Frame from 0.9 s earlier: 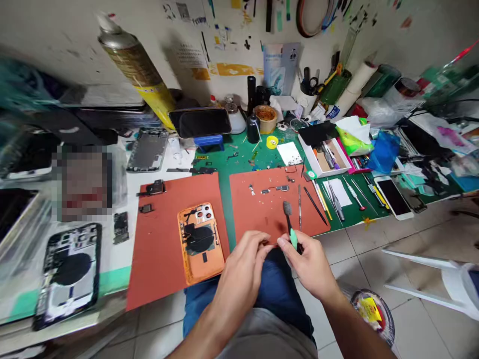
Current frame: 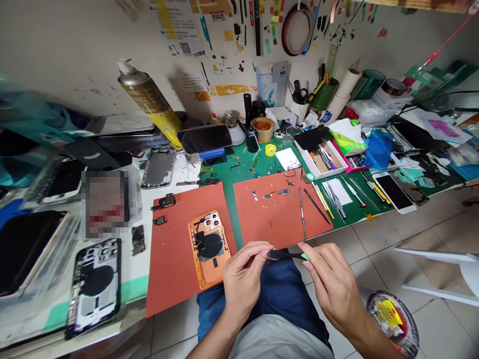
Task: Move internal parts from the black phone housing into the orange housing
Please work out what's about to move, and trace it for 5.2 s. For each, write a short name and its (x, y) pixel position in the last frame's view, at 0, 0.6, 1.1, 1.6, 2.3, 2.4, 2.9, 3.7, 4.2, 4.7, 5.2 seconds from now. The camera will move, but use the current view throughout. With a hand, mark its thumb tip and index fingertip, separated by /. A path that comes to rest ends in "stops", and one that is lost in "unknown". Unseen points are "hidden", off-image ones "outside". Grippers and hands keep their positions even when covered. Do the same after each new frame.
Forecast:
green and black toothbrush: (295, 255) (354, 277) (369, 288) (367, 287) (359, 294) (358, 291) (354, 273) (349, 269) (346, 264) (329, 258) (325, 259)
tiny dark phone part: (269, 255) (318, 257) (332, 263) (326, 259) (320, 253) (323, 262) (332, 261) (317, 246) (313, 247) (308, 245) (308, 247)
left hand: (268, 249)/(272, 251) (314, 256)/(314, 258) (326, 259)/(326, 261) (321, 255)/(320, 258) (320, 251)/(316, 252) (321, 254)/(316, 254) (335, 260)/(330, 253) (320, 246)/(317, 243) (314, 244)/(312, 246) (310, 239)/(306, 244) (311, 240)/(308, 245)
right hand: (311, 263)/(299, 244) (366, 292)/(359, 272) (374, 300)/(371, 280) (369, 297)/(361, 275) (341, 278)/(334, 277) (331, 267)/(321, 264) (339, 262)/(329, 267) (321, 250)/(311, 250) (321, 253)/(313, 252) (340, 269)/(335, 255) (341, 275)/(335, 262)

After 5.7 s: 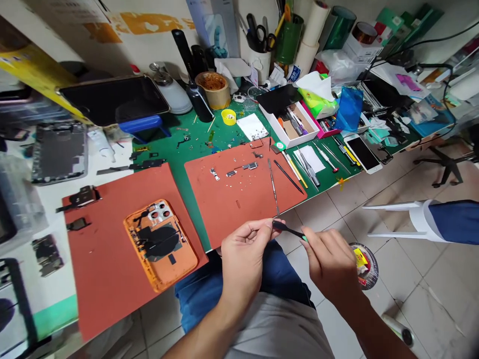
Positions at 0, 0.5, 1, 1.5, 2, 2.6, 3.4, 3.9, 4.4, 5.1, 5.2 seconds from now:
green and black toothbrush: (297, 233) (297, 235) (303, 237) (299, 237) (317, 242) (308, 245) (335, 165) (286, 17) (265, 15) (235, 12) (235, 12)
tiny dark phone part: (274, 225) (270, 227) (270, 228) (271, 227) (276, 224) (268, 225) hidden hidden hidden (143, 237) (143, 236)
left hand: (273, 217)/(275, 223) (271, 217)/(273, 223) (270, 221)/(270, 227) (269, 222)/(273, 223) (270, 222)/(275, 224) (269, 216)/(270, 222) (248, 218)/(248, 222) unknown
right hand: (315, 245)/(308, 235) (311, 246)/(304, 234) (311, 246)/(305, 234) (305, 245)/(293, 236) (316, 248)/(305, 238) (304, 249)/(300, 238) (342, 173)/(336, 165) (295, 25)/(295, 31) unknown

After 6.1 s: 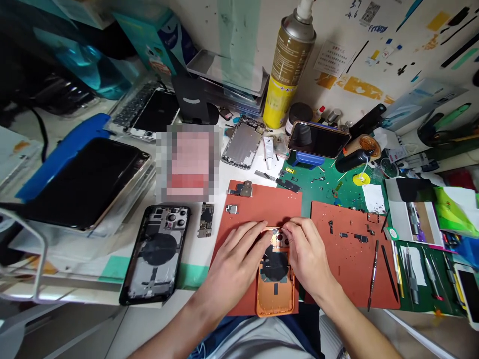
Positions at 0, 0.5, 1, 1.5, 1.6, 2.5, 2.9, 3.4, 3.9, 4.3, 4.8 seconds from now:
right hand: (291, 234)/(280, 229) (290, 234)/(280, 227) (288, 231)/(279, 224) (294, 229)/(284, 223) (294, 227)/(287, 223) (284, 226)/(284, 229) stops

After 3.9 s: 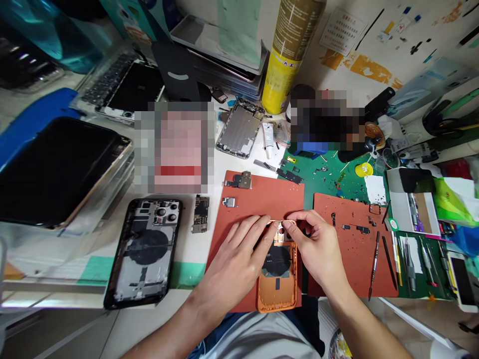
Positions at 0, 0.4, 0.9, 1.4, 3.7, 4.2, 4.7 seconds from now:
metal tweezers: hidden hidden hidden hidden (407, 254) (404, 253) (421, 290)
right hand: (286, 219)/(285, 221) (286, 220)/(284, 221) (287, 219)/(284, 221) (285, 221)/(283, 221) (409, 265)/(401, 263) (405, 264)/(397, 263) (429, 289)/(412, 291)

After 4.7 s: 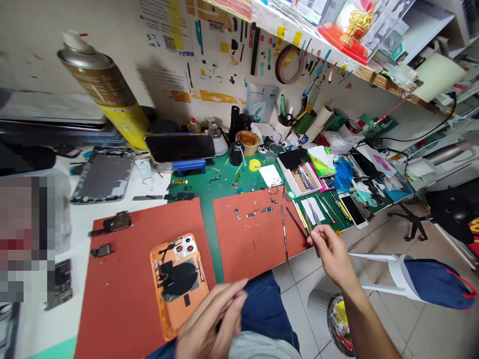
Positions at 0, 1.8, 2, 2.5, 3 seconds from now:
metal tweezers: (312, 234) (211, 246) (221, 234) (196, 230) (197, 228)
right hand: (313, 231)/(310, 238) (219, 248)/(223, 247) (219, 235)/(224, 231) (199, 235)/(208, 234) (200, 236)/(208, 234)

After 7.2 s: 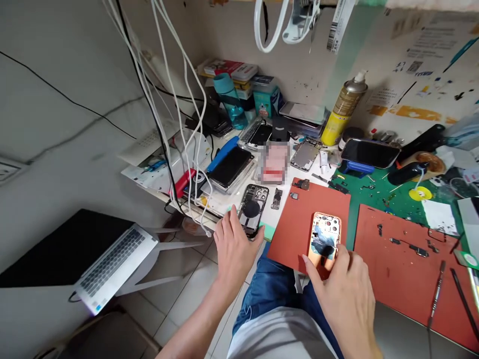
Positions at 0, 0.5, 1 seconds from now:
orange phone housing: (324, 242) (325, 241) (251, 210)
black phone housing: (251, 209) (245, 213) (155, 263)
left hand: (260, 225)/(233, 206) (249, 225)/(226, 205) (144, 275)/(112, 245)
right hand: (307, 257)/(339, 246) (316, 255)/(334, 245) (246, 228)/(254, 219)

